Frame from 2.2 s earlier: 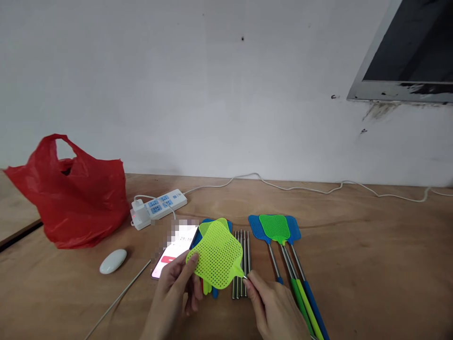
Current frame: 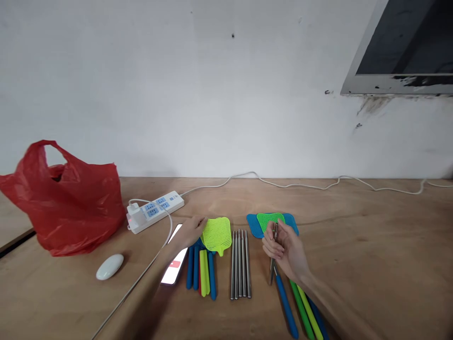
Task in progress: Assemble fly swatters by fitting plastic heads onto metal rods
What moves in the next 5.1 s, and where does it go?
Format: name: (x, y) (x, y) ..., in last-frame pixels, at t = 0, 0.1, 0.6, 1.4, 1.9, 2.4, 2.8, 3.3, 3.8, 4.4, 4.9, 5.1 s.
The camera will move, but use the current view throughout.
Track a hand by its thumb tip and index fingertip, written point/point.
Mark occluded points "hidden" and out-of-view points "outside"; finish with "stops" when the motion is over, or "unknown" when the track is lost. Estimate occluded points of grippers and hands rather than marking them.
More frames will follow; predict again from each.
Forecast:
metal rod: (273, 253) (274, 253) (269, 251) (263, 262) (256, 268) (252, 267) stops
blue swatter head: (253, 225) (253, 225) (253, 225) (253, 225) (253, 225) (253, 225) (254, 226) (255, 213) (279, 212) (285, 220) (289, 227) (293, 226)
metal rod: (271, 262) (271, 262) (271, 262) (271, 262) (271, 262) (271, 262) (272, 262) (269, 257) (267, 246) (244, 245) (251, 248) (254, 248)
blue handle grip: (286, 305) (286, 305) (286, 305) (286, 305) (286, 305) (286, 305) (289, 305) (286, 300) (259, 280) (227, 254) (232, 260) (233, 264)
left hand: (212, 223)/(210, 217) (210, 224)/(208, 217) (225, 236)/(223, 221) (227, 242)/(224, 227) (216, 237)/(221, 228) (221, 233)/(226, 227) (223, 234)/(226, 230) (223, 233)/(227, 232) (226, 234)/(229, 240) (243, 250)/(234, 262) (246, 258)/(236, 270) (249, 260)/(239, 272)
right hand: (275, 220)/(273, 240) (274, 222)/(270, 239) (265, 227)/(262, 238) (255, 243)/(251, 239) (254, 248)/(251, 250) (271, 240)/(274, 245) (269, 249)/(273, 254) (264, 240)/(268, 248) (271, 224)/(269, 231) (263, 232)/(262, 234) (270, 227)/(259, 236) (276, 225)/(265, 236)

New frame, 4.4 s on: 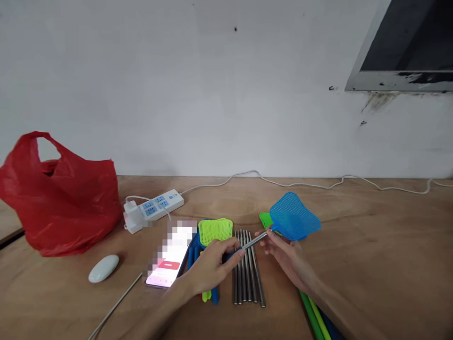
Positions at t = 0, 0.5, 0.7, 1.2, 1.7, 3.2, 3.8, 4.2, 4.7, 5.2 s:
blue swatter head: (294, 217) (298, 224) (302, 224) (318, 221) (302, 224) (318, 228) (295, 236) (298, 239) (303, 228) (307, 213)
metal rod: (255, 241) (260, 247) (264, 248) (263, 250) (263, 249) (260, 268) (252, 265) (255, 259) (266, 255) (272, 260)
blue handle grip: (231, 254) (235, 261) (237, 265) (237, 265) (237, 264) (215, 301) (227, 281) (230, 271) (247, 268) (207, 255)
left hand: (247, 251)/(237, 263) (250, 259)/(240, 272) (254, 262)/(243, 275) (250, 260)/(242, 273) (248, 263)/(242, 272) (225, 296)/(220, 306) (238, 279)/(235, 287) (231, 275)/(231, 285) (242, 275)/(242, 291) (207, 253)/(201, 267)
right hand: (269, 231)/(267, 233) (275, 226)/(264, 236) (282, 223)/(270, 236) (301, 215)/(290, 228) (281, 222)/(274, 237) (295, 229)/(294, 239) (268, 245)/(259, 252) (281, 238)/(267, 251) (271, 245)/(262, 254) (283, 235)/(277, 248)

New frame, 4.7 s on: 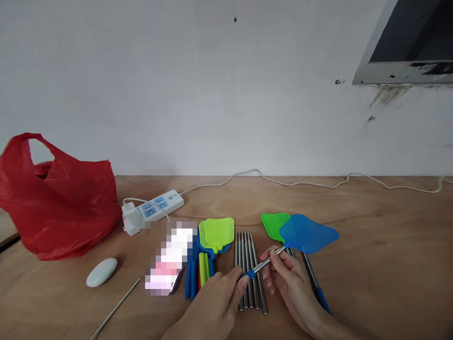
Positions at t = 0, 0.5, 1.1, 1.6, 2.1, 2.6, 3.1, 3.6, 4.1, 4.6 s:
blue swatter head: (308, 233) (312, 216) (257, 213) (238, 234) (233, 234) (229, 233) (234, 245) (242, 233) (223, 231) (225, 232)
metal rod: (268, 261) (273, 264) (294, 285) (302, 297) (289, 292) (293, 291) (292, 286) (293, 282) stops
blue handle grip: (248, 276) (206, 262) hidden hidden hidden hidden hidden hidden hidden hidden
left hand: (243, 281)/(243, 298) (206, 257)/(201, 271) (214, 236)/(216, 229) (224, 232)/(223, 235) (221, 227)/(217, 231) (219, 227)/(217, 231) (224, 231)/(225, 232) (231, 242)/(230, 233) (215, 232)/(219, 225) (212, 235)/(219, 232)
right hand: (273, 250)/(264, 259) (286, 239)/(280, 252) (272, 241)/(267, 261) (267, 263)/(283, 292) (258, 264)/(267, 292) (263, 251)/(254, 268) (265, 256)/(252, 252) (271, 248)/(261, 244) (275, 242)/(263, 239) (277, 239)/(267, 246)

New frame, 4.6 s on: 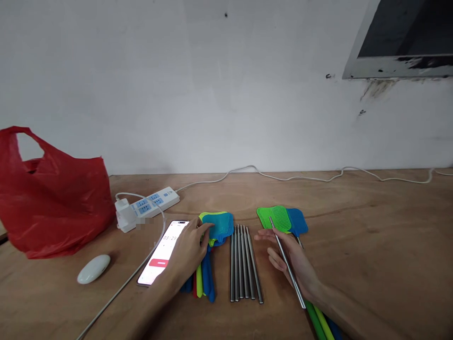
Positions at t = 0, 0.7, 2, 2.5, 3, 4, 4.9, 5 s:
metal rod: (287, 263) (280, 258) (265, 265) stops
green swatter head: (274, 218) (274, 218) (269, 205) (305, 216) (297, 219) (293, 224) (292, 222) (300, 219)
metal rod: hidden hidden (287, 258) (266, 243) (255, 245) (251, 250) (250, 249) (255, 244)
green handle grip: (316, 321) (316, 321) (304, 300) (244, 261) (236, 259) (229, 262) (230, 261) (238, 256)
left hand: (207, 229)/(215, 226) (219, 249)/(226, 254) (224, 252)/(229, 261) (239, 263)/(245, 260) (239, 261)/(239, 273) (242, 260)/(231, 278) (241, 258)/(239, 273) (241, 257)/(238, 274)
right hand: (271, 228)/(262, 236) (261, 235)/(262, 222) (275, 232)/(277, 224) (287, 219)/(273, 221) (279, 223)/(271, 228) (276, 226)/(272, 237) (264, 237)/(256, 242) (269, 233)/(261, 236)

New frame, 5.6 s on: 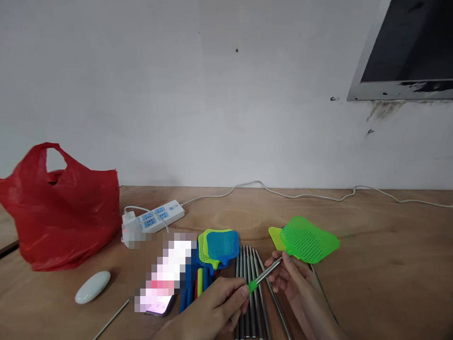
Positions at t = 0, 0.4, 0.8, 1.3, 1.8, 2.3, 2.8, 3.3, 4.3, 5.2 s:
green swatter head: (309, 240) (313, 241) (328, 239) (276, 211) (259, 229) (256, 238) (248, 254) (243, 265) (245, 256) (218, 243)
metal rod: (268, 271) (276, 271) (281, 271) (309, 285) (308, 292) (316, 308) (323, 315) (323, 326) (318, 303) (308, 292)
green handle grip: (251, 286) (257, 288) (230, 312) (200, 280) (188, 313) (172, 324) stops
left hand: (254, 284)/(244, 312) (259, 285)/(245, 313) (245, 288)/(234, 319) (203, 274)/(191, 293) (199, 262)/(191, 281) (202, 260)/(192, 280) (216, 255)/(227, 231) (228, 260)/(222, 272) (226, 252)/(225, 232) (207, 239)/(213, 234)
right hand: (282, 258)/(273, 260) (284, 258)/(277, 264) (300, 247)/(298, 255) (286, 239)/(281, 254) (279, 253)/(274, 274) (277, 258)/(272, 279) (275, 272)/(281, 298) (271, 291)/(284, 319) (280, 267)/(264, 265) (302, 238)/(301, 271)

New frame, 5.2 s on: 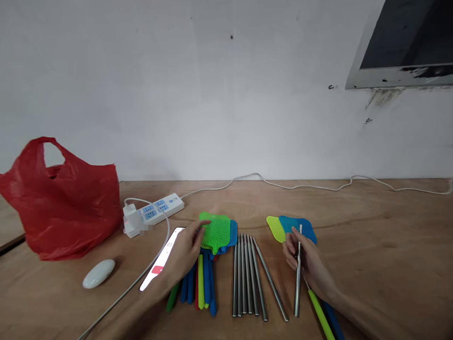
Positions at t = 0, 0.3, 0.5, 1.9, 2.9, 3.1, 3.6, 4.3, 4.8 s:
metal rod: (299, 271) (301, 275) (301, 276) (268, 280) stops
lime green fly swatter: (310, 292) (310, 292) (310, 292) (310, 292) (297, 281) (284, 281) (272, 280) (262, 271) (301, 277)
left hand: (205, 228)/(211, 223) (204, 234)/(215, 229) (218, 244)/(228, 238) (230, 265)/(234, 269) (231, 265)/(234, 271) (231, 265)/(232, 272) (230, 265)/(232, 273) (230, 264)/(232, 272) (229, 262)/(235, 266)
right hand: (295, 224)/(294, 254) (292, 224)/(291, 252) (285, 227)/(285, 249) (280, 245)/(277, 244) (279, 241)/(281, 232) (276, 245)/(274, 240) (277, 245)/(277, 247) (276, 246)/(269, 245) (278, 244)/(282, 259)

